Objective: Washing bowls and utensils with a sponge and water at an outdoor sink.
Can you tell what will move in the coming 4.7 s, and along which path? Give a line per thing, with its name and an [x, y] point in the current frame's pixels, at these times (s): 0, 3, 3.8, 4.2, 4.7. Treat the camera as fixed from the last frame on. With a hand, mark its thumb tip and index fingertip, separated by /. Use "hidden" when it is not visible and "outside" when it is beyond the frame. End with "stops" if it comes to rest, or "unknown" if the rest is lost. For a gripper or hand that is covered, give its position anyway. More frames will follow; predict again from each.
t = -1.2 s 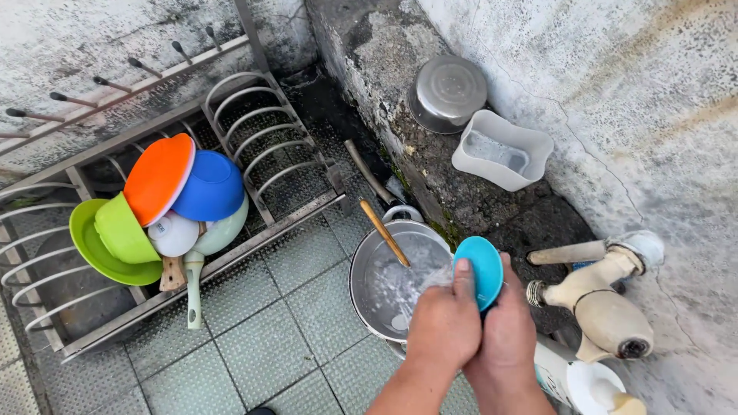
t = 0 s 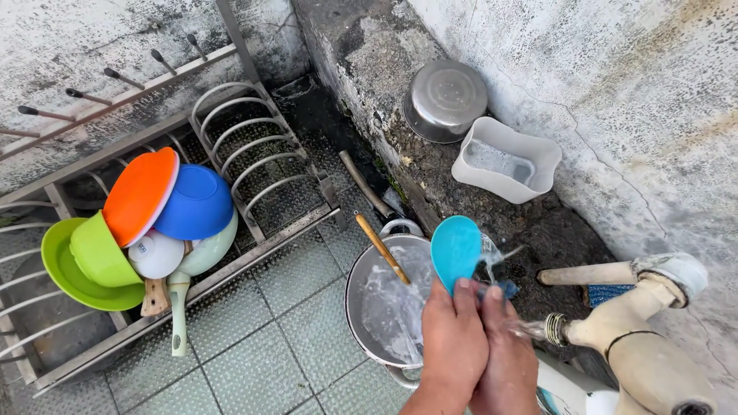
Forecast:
teal plastic rice paddle: [457, 263] [227, 238] [58, 262] [60, 248] [47, 237]
blue woven sponge: [506, 290] [285, 212] [230, 252] [229, 255] [113, 249]
left hand: [465, 276]/[473, 292] [175, 280]/[187, 261] [42, 268]/[64, 273] [35, 247]/[52, 262] [39, 266]/[22, 260]
right hand: [486, 296]/[467, 291] [269, 171]/[278, 198] [206, 233]/[217, 247] [200, 243]/[214, 255] [102, 226]/[114, 227]

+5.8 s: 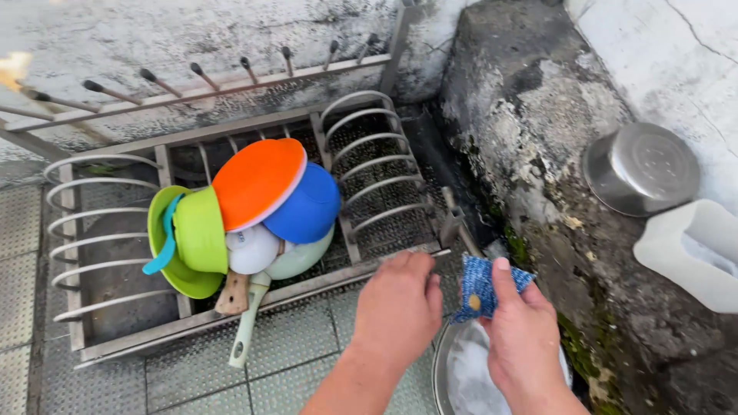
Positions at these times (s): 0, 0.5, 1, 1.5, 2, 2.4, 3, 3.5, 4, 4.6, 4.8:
blue woven sponge: [489, 288] [583, 349] [593, 378] [579, 400] outside hidden hidden hidden hidden hidden hidden
metal spatula with wooden handle: [468, 307] [514, 330] [492, 369] [559, 381] hidden hidden hidden hidden hidden hidden hidden
left hand: [432, 282]/[422, 271] [513, 370]/[511, 361] [491, 368]/[487, 362] [509, 382]/[519, 365] outside unknown
right hand: [499, 263]/[487, 273] [592, 338]/[581, 332] [598, 368]/[588, 364] [592, 376]/[579, 372] outside unknown

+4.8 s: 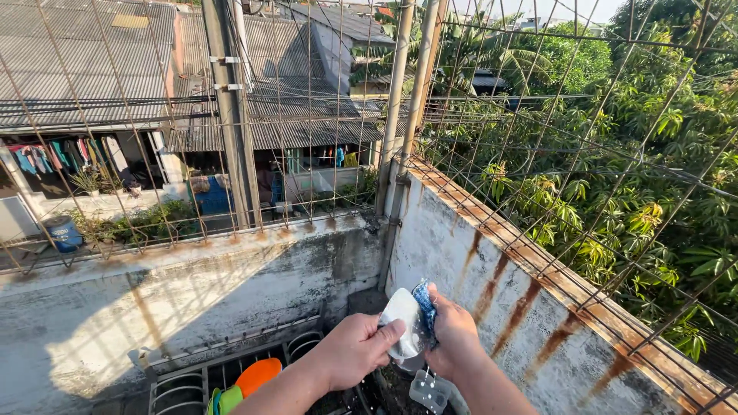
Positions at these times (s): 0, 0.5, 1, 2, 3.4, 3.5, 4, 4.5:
blue woven sponge: [424, 311] [386, 294] [430, 331] [413, 318] [415, 324] [409, 331] [415, 347] [421, 363]
metal spatula with wooden handle: [386, 340] [400, 315] [391, 324] [408, 311] [440, 279] [430, 276] [403, 286] [394, 299]
left hand: [403, 328]/[399, 357] [411, 311]/[395, 333] [410, 315]/[402, 328] [407, 335]/[398, 305] [400, 319]/[394, 347] [388, 320]/[387, 356] [408, 269]/[404, 273] [390, 245]/[399, 269]
right hand: [433, 286]/[411, 292] [421, 296]/[411, 295] [433, 282]/[415, 290] [421, 278]/[420, 279] [424, 264]/[420, 287] [416, 261]/[415, 292] [392, 286]/[388, 288] [394, 321]/[397, 339]

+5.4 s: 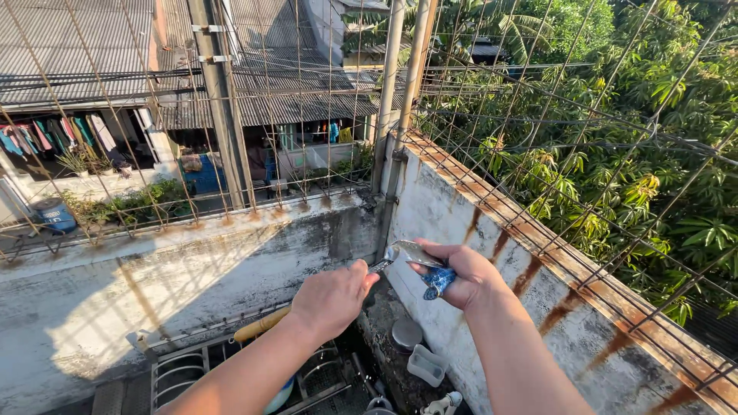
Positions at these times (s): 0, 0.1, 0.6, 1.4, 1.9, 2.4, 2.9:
blue woven sponge: [438, 281] [436, 298] [442, 324] [433, 389] outside outside outside
metal spatula with wooden handle: [340, 286] [338, 289] [348, 321] [359, 406] outside outside outside
left hand: [374, 277]/[356, 279] [371, 282]/[352, 281] [362, 322]/[354, 317] [365, 409]/[363, 406] outside outside [405, 407]/outside
right hand: [429, 244]/[416, 242] [424, 250]/[419, 256] [423, 278]/[426, 289] [418, 389]/[437, 379] outside/[436, 402] unknown

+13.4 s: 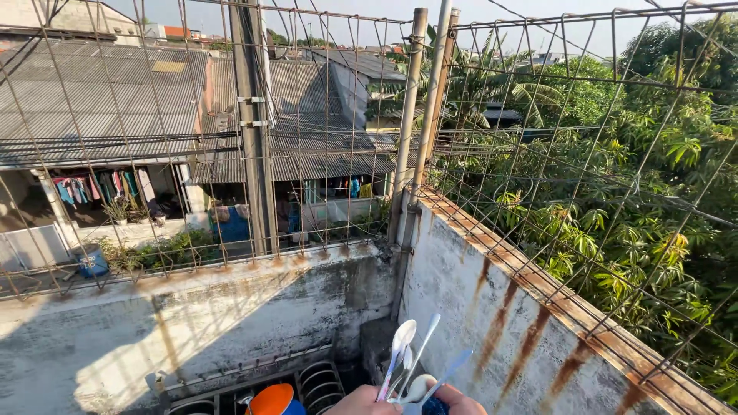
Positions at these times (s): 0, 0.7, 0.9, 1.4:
blue woven sponge: [435, 406] [452, 384] [454, 387] [446, 394]
bunch of plastic spoons: [406, 371] [395, 350] [389, 345] [386, 349]
left hand: [394, 410]/[400, 410] [394, 383]/[397, 382] [385, 380]/[389, 372] [384, 386]/[389, 377]
right hand: [433, 384]/[426, 382] [457, 343]/[441, 348] [454, 347]/[451, 346] [447, 352]/[435, 350]

